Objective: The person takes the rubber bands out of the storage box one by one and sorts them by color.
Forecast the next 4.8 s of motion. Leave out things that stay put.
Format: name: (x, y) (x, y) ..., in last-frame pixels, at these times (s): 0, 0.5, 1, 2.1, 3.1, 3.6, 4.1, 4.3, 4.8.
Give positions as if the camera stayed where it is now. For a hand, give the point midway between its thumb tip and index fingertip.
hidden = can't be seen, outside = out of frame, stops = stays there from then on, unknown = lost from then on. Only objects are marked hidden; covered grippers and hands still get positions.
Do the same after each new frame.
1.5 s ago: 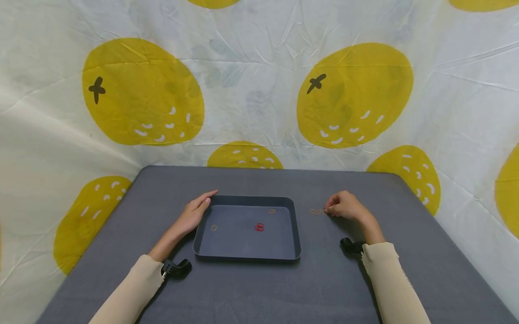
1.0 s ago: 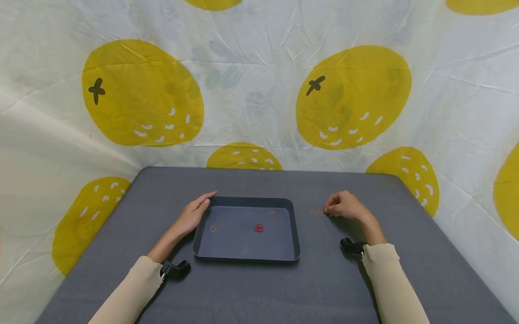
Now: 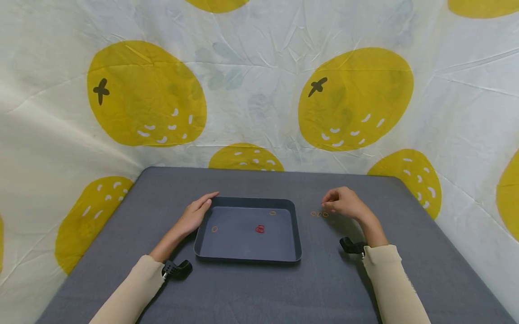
right hand: (329, 207) (328, 205) (323, 204) (287, 199) (274, 214) (269, 216) stops

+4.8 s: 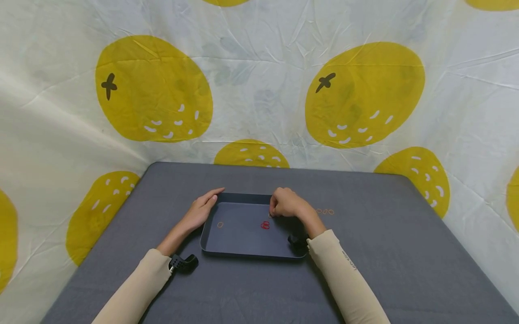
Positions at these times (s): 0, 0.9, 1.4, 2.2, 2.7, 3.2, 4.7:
yellow rubber band: (271, 215) (278, 204) (299, 200) (333, 204) (338, 212) stops
right hand: (277, 215) (286, 205) (307, 201) (341, 205) (346, 211) (344, 212) (344, 207)

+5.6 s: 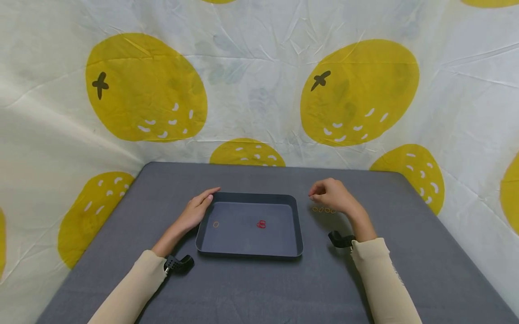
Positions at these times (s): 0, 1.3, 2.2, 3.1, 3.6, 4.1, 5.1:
yellow rubber band: (216, 224) (216, 224) (216, 224) (216, 225) (216, 225) (222, 218) (258, 198)
right hand: (316, 198) (246, 205) (221, 223) (222, 224) (224, 223) (229, 216) (268, 198)

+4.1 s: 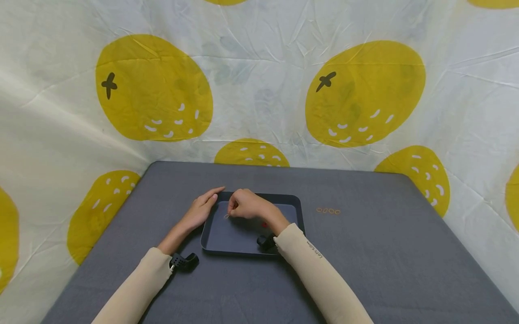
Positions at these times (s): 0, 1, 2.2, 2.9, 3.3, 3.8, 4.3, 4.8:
yellow rubber band: (226, 217) (263, 198) (326, 201) (345, 212) stops
right hand: (234, 215) (272, 198) (335, 202) (354, 214) (354, 215) (355, 216) (353, 214) (352, 213)

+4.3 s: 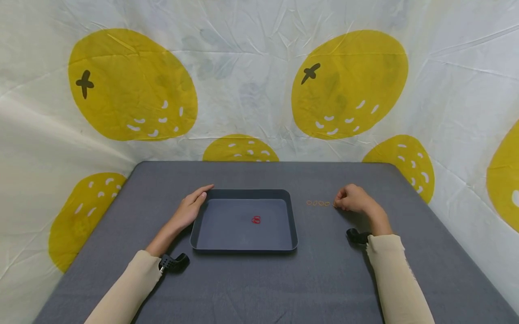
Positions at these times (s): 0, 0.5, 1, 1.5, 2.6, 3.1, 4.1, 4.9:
right hand: (342, 206) (341, 205) (341, 203) (341, 201) (300, 186) (271, 191) (263, 213) (262, 217)

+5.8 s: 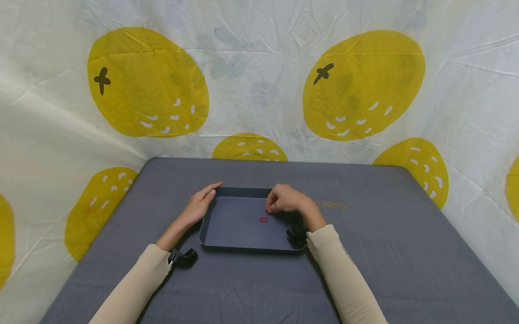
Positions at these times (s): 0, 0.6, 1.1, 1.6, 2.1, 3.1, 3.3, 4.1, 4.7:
red rubber band: (269, 212) (276, 208) (282, 201) (302, 200) (319, 208) stops
right hand: (274, 213) (276, 207) (282, 199) (305, 198) (324, 207) (326, 210) (325, 212) (330, 209) (333, 198)

